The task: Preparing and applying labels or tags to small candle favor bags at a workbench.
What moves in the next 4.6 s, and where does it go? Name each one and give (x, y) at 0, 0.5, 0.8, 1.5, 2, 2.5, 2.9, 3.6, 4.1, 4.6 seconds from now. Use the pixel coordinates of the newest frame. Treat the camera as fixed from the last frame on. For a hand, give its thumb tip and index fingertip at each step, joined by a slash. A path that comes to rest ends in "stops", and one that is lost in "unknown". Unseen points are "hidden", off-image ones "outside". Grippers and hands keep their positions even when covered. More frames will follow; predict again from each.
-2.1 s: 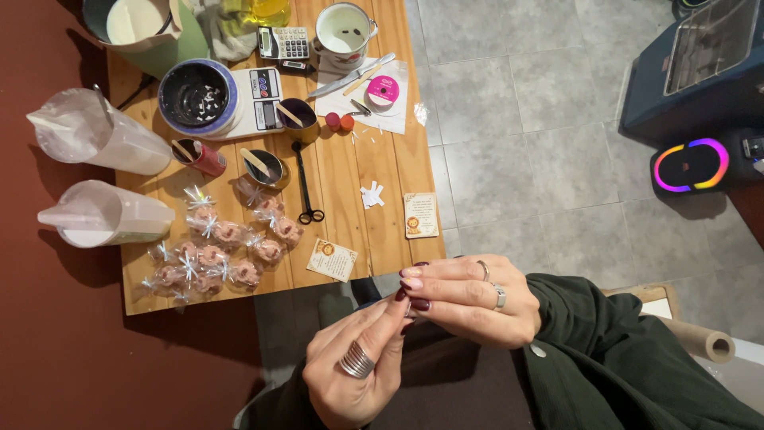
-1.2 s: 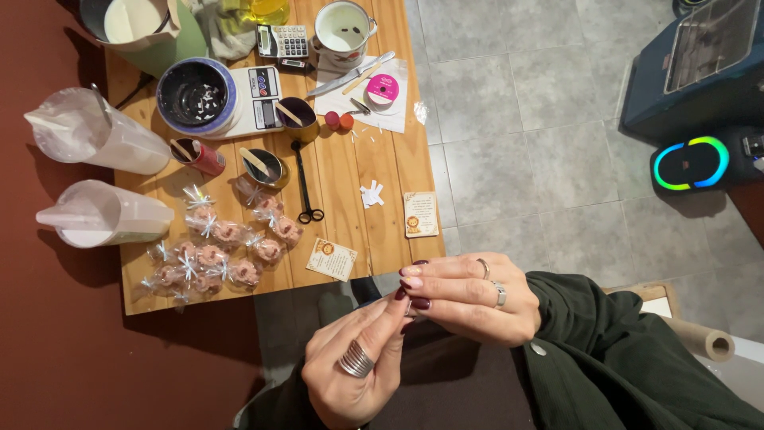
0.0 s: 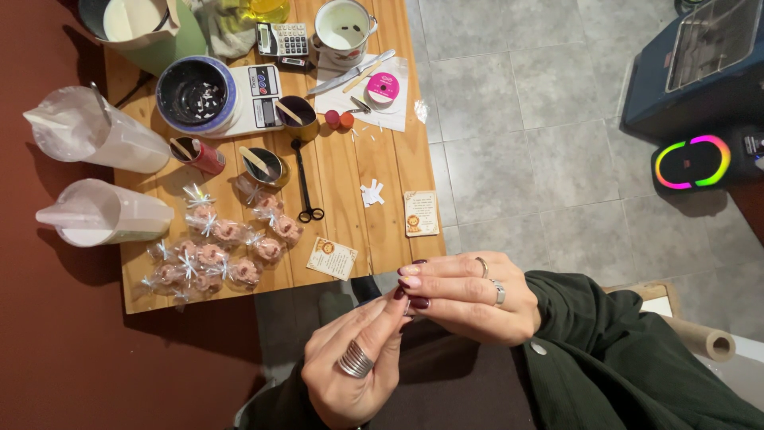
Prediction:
small white adhesive tape strip: (408, 308) (409, 308) (409, 308) (409, 308) (410, 309) (408, 308) (401, 306) (323, 278) (326, 264) (325, 251)
left hand: (402, 308)/(396, 291) (398, 309)/(397, 291) (400, 309)/(396, 292) (400, 309)/(397, 295) (400, 308)/(397, 294) (397, 307)/(397, 294) (395, 307)/(392, 293) (313, 275)/(329, 266) (311, 262)/(325, 256) (315, 255)/(330, 251)
right hand: (415, 300)/(420, 293) (412, 303)/(423, 293) (411, 301)/(421, 293) (413, 304)/(422, 294) (413, 300)/(422, 292) (415, 301)/(421, 293) (403, 301)/(417, 290) (409, 283)/(409, 274) (368, 222)/(367, 213) (343, 261)/(333, 254)

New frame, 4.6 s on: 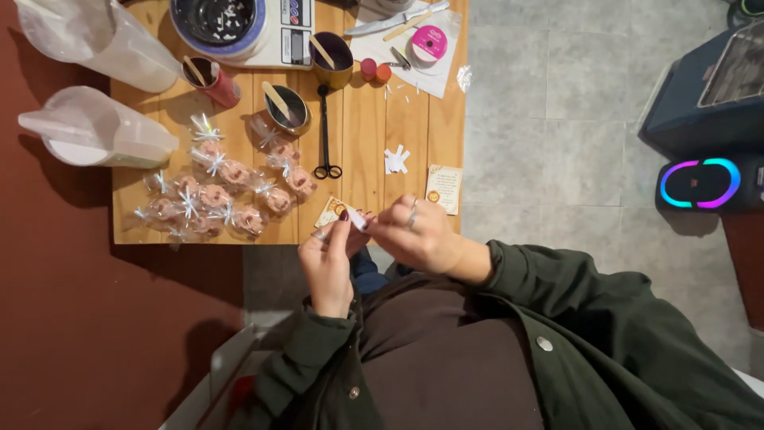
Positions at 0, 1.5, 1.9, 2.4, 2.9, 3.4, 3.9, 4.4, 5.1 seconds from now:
small white adhesive tape strip: (356, 219) (412, 259) (402, 254) (406, 251) (410, 246) (412, 239) (415, 235) hidden hidden
printed lion tag card with white back: (335, 215) (369, 225) (384, 220) (387, 218) (389, 217) (392, 219) (392, 211) (403, 223) (442, 226)
left hand: (340, 219)/(356, 217) (364, 232)/(358, 214) (377, 231)/(389, 225) (392, 249)/(399, 232) (398, 253)/(398, 234) (403, 249)/(400, 231) (401, 247)/(400, 229) (410, 246)/(410, 231) (420, 289)/(433, 281)
right hand: (378, 233)/(371, 226) (429, 250)/(427, 247) (425, 245)/(420, 239) (430, 240)/(424, 238) (427, 240)/(425, 238) (419, 238)/(432, 228) (431, 225)/(448, 212) (428, 238)/(435, 202) (447, 223)/(436, 218)

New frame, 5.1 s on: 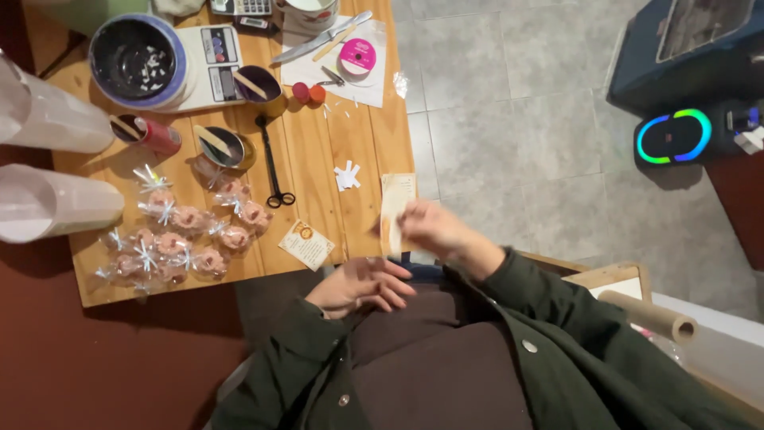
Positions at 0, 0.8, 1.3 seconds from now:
printed lion tag card with white back: (393, 227) (391, 189) (391, 189)
pair of printed lion tag cards: (307, 245) (289, 233) (321, 236)
left hand: (382, 292)/(396, 281) (283, 252)/(281, 246) (296, 246)/(293, 244)
right hand: (403, 221)/(392, 217) (404, 188)/(413, 158) (375, 217)/(368, 209)

